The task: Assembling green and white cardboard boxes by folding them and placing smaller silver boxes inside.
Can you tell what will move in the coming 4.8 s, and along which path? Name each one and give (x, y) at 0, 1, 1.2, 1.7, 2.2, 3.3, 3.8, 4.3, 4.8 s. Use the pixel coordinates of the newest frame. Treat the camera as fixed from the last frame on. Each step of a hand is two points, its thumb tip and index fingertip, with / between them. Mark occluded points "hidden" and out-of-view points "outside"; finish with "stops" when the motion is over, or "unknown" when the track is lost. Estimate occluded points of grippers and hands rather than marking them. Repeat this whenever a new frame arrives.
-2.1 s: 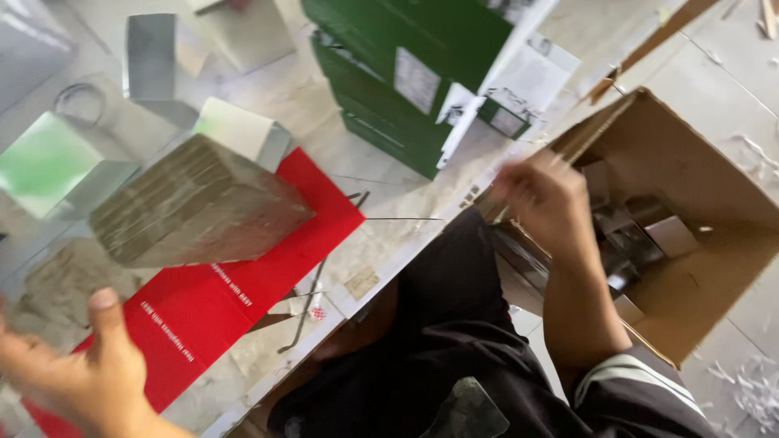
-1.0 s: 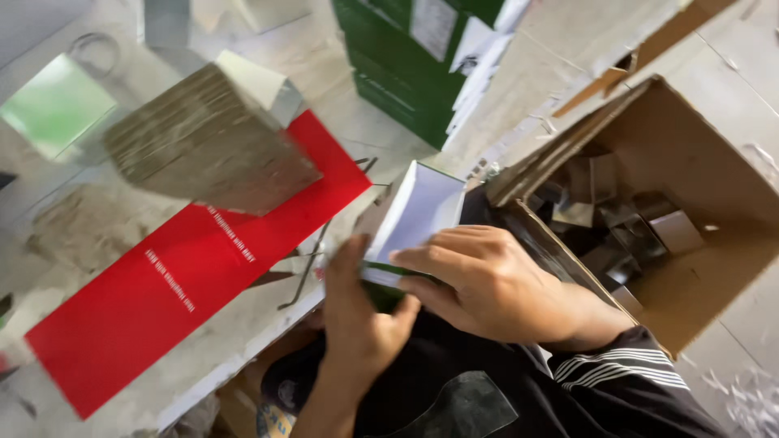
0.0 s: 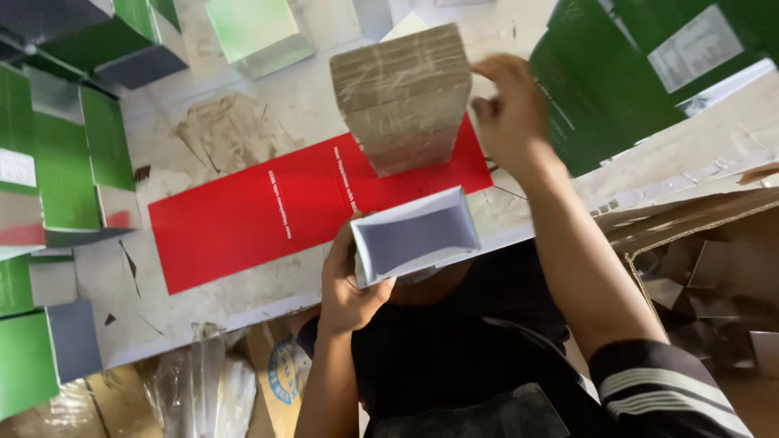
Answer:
green and white cookie box: (415, 236) (392, 271) (392, 271) (392, 271) (392, 271) (392, 271) (400, 256) (414, 265) (417, 222)
silver box sleeve: (411, 24) (380, 5) (368, 99) (379, 137) (400, 184) (479, 188) (432, 246) (435, 253) (436, 266)
left hand: (391, 283)/(366, 222) (319, 239)/(136, 194) (336, 162)/(161, 111) (310, 207)/(225, 135) (311, 183)/(295, 204) (381, 318)/(293, 223) (395, 275)/(344, 235) (396, 279)/(361, 274) (394, 278)/(359, 271)
right hand: (487, 107)/(469, 76) outside/(593, 1) (492, 35)/outside (451, 175)/(447, 19) (520, 170)/(533, 176) (512, 280)/(515, 277) (474, 268)/(470, 185) (468, 258)/(452, 183) (471, 280)/(462, 236)

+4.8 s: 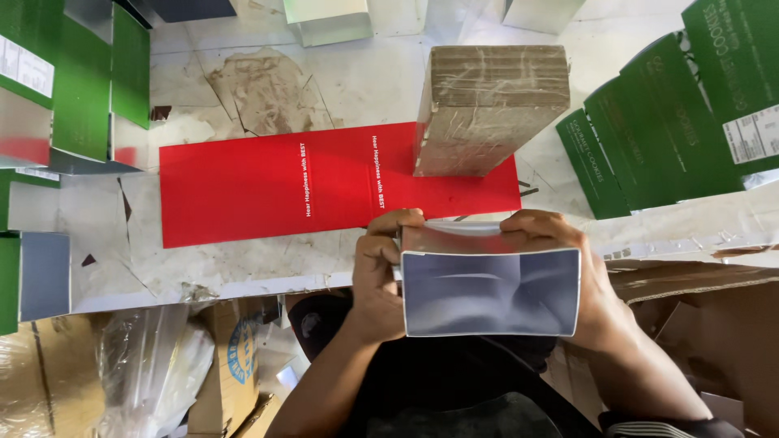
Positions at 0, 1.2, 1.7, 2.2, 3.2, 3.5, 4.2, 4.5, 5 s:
green and white cookie box: (469, 234) (465, 281) (463, 275) (773, 259) outside outside outside outside (579, 35)
silver box sleeve: (489, 282) (488, 250) (481, 245) (595, 153) (569, 64) (547, 58) (513, 91) (509, 118) (490, 163)
left hand: (437, 284)/(402, 270) (463, 288)/(405, 272) (447, 296)/(389, 213) (564, 318)/(544, 220) (454, 159)/(432, 98) (453, 166)/(429, 105) (450, 167)/(432, 104) (452, 172)/(428, 107) (477, 167)/(418, 50)
right hand: (503, 301)/(502, 255) (495, 299)/(505, 229) (499, 323)/(518, 239) (656, 254)/(674, 265) outside outside (708, 29)/outside (600, 68)/outside (509, 167)/(524, 125)

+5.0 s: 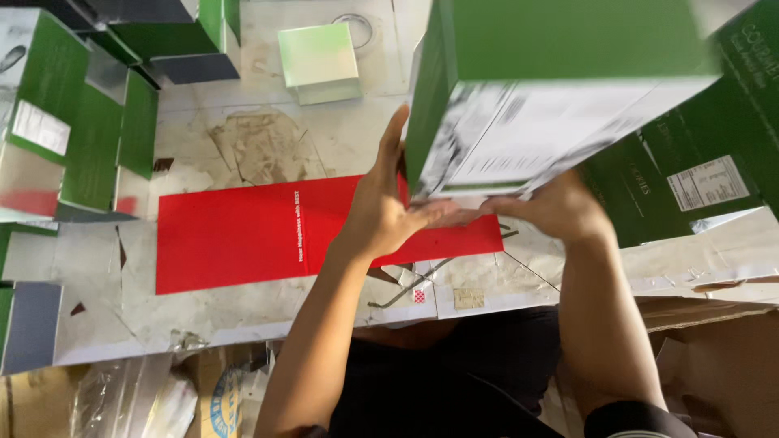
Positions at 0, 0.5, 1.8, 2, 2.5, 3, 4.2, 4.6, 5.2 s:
green and white cookie box: (536, 103) (470, 166) (430, 164) (431, 170) (438, 179) (478, 165) (482, 172) (488, 181) (478, 168)
silver box sleeve: (469, 209) (452, 222) hidden hidden hidden hidden hidden hidden hidden
left hand: (456, 214)/(400, 115) (438, 232)/(402, 153) (436, 209)/(412, 145) (436, 200)/(423, 157) (436, 203)/(418, 159) (427, 220)/(399, 149) (431, 222)/(401, 151) (412, 148)/(433, 173) (443, 229)/(398, 160)
right hand: (486, 211)/(498, 174) (456, 240)/(466, 198) (413, 187)/(392, 119) (417, 194)/(394, 124) (417, 199)/(395, 129) (440, 136)/(425, 152) (431, 161)/(430, 160) (436, 188)/(443, 180) (558, 163)/(538, 149)

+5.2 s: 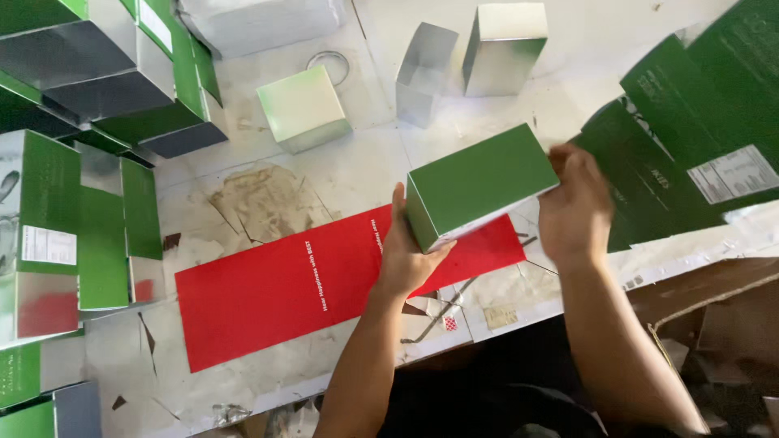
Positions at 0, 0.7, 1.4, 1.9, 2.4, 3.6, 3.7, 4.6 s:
green and white cookie box: (480, 186) (462, 177) (472, 180) (436, 214) (449, 207) (466, 184) (463, 183) (460, 178)
right hand: (560, 168)/(537, 155) (493, 246)/(479, 228) (524, 268)/(512, 251) (403, 242)/(374, 167) (432, 199)/(401, 103) (503, 260)/(485, 239) (504, 251)/(481, 231) (535, 195)/(538, 130)

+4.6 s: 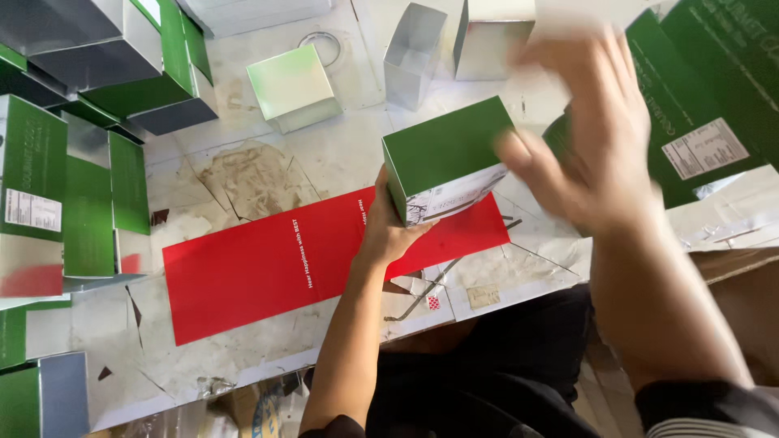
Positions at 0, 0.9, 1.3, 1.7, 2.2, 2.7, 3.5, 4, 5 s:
green and white cookie box: (448, 161) (464, 160) (429, 188) (430, 191) (428, 196) (443, 165) (439, 170) (451, 177) (459, 186)
left hand: (439, 224)/(396, 164) (438, 218)/(415, 177) (440, 223)/(403, 165) (437, 223)/(398, 167) (438, 229)/(397, 173) (440, 230)/(404, 185) (446, 233)/(414, 189) (436, 228)/(417, 175) (426, 223)/(406, 177)
right hand: (510, 159)/(518, 100) (335, 207)/(310, 104) (397, 167)/(379, 62) (384, 169)/(371, 60) (370, 157)/(357, 67) (504, 128)/(484, 87) (451, 238)/(457, 201) (481, 192)/(463, 189) (456, 228)/(451, 224)

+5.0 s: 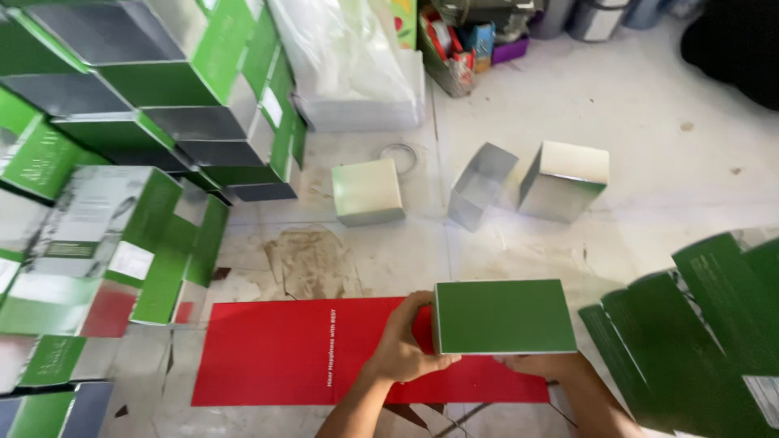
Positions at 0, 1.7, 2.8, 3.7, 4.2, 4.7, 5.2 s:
green and white cookie box: (503, 318) (211, 404) (247, 355) outside (2, 276) (29, 292) hidden
silver box sleeve: hidden outside outside (174, 437) (27, 195) (48, 199) hidden
left hand: (459, 358)/(450, 305) (144, 398)/(233, 301) (169, 403)/(237, 341) outside (88, 301)/(3, 312) (317, 378)/(265, 360) outside/(422, 425)
right hand: (493, 354)/(488, 347) outside outside outside/(428, 380) outside outside outside

